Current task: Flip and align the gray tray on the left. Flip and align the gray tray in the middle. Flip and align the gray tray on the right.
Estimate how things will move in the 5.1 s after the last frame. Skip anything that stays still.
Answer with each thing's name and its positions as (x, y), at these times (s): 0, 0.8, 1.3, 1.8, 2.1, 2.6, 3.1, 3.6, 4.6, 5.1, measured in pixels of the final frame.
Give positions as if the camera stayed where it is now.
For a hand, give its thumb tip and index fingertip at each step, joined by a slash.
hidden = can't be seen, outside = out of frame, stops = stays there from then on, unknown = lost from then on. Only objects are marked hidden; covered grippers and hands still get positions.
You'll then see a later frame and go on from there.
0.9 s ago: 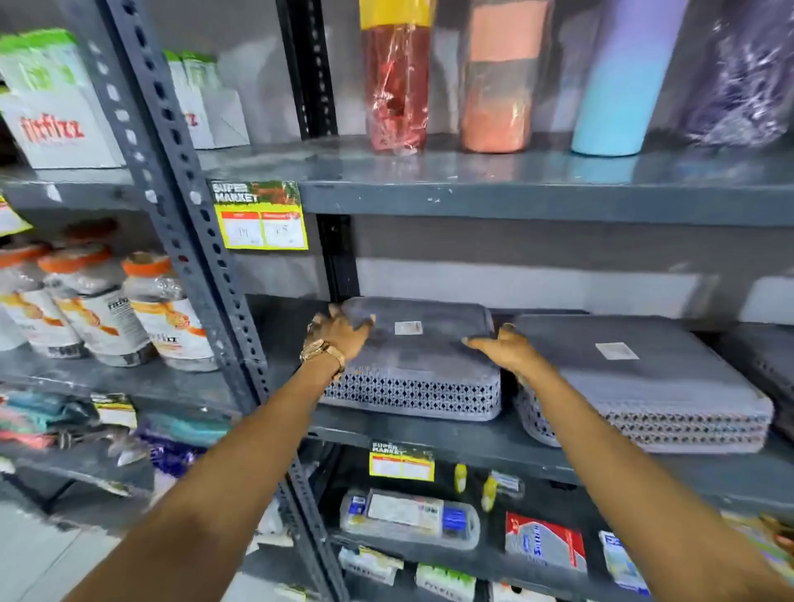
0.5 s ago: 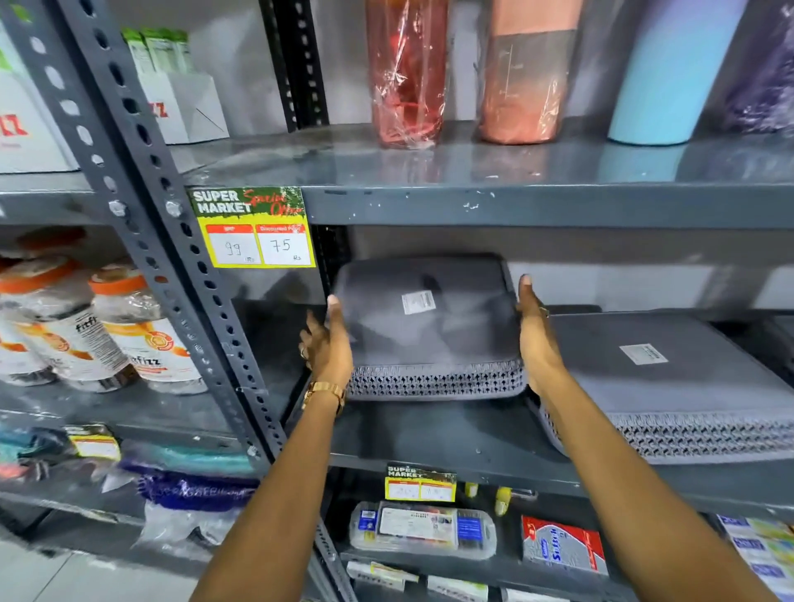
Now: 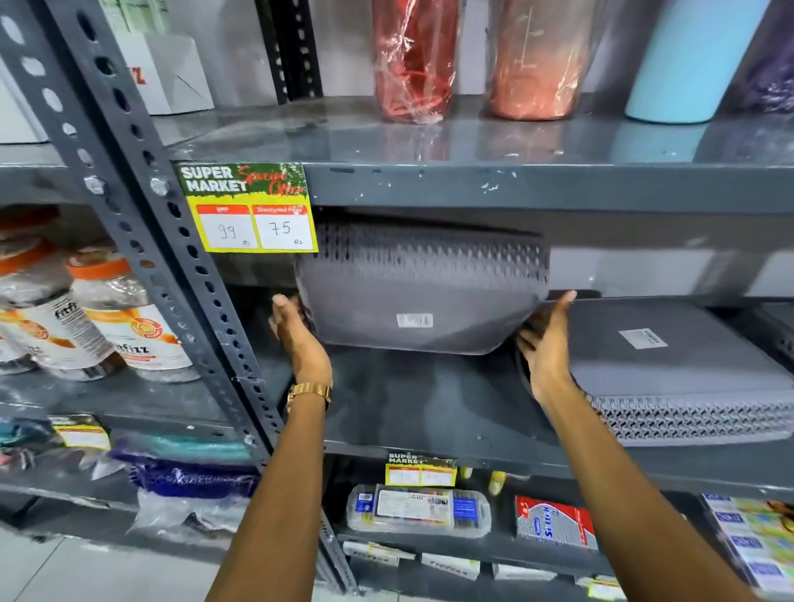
gray perforated plastic tray: (419, 288) (416, 365) (372, 359) (372, 359) (372, 359) (372, 359) (372, 359) (372, 359) (372, 359) (364, 356)
gray perforated plastic tray: (670, 366) (670, 366) (665, 362) (723, 314) (714, 351) (690, 377) stops
gray perforated plastic tray: (782, 325) (782, 325) (782, 325) (782, 325) (782, 325) (782, 325) outside outside outside outside
left hand: (273, 295)/(293, 297) (341, 364)/(294, 350) (590, 336)/(563, 339) (656, 263)/(598, 276) (618, 330)/(572, 339) (727, 378)/(714, 352) outside outside outside (599, 398)/(529, 365)
right hand: (573, 288)/(532, 296) (503, 364)/(513, 370) (711, 315)/(719, 330) outside/(793, 271) outside outside outside outside outside outside

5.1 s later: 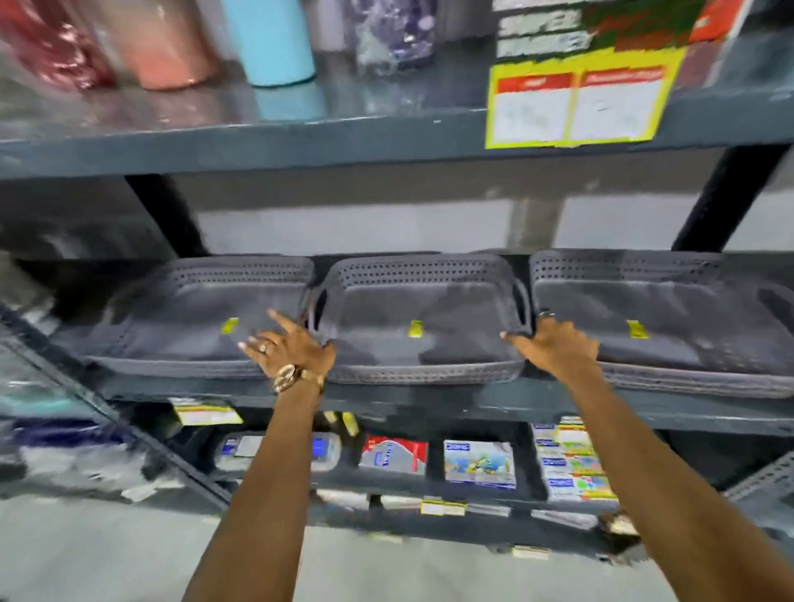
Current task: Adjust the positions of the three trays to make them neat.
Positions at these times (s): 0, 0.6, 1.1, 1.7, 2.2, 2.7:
gray perforated plastic tray: (205, 318) (238, 297) (228, 318) (223, 324) stops
gray perforated plastic tray: (419, 319) (407, 290) (407, 326) (404, 333) stops
gray perforated plastic tray: (658, 321) (622, 296) (653, 334) (663, 339) (659, 338) (653, 338)
left hand: (333, 341)/(272, 316) (316, 313)/(312, 289) (306, 350)/(295, 337) (301, 358)/(290, 345) stops
right hand: (506, 336)/(543, 334) (509, 310)/(518, 306) (515, 352)/(528, 353) (521, 360)/(528, 364) (520, 359)/(530, 362) (522, 361)/(535, 368)

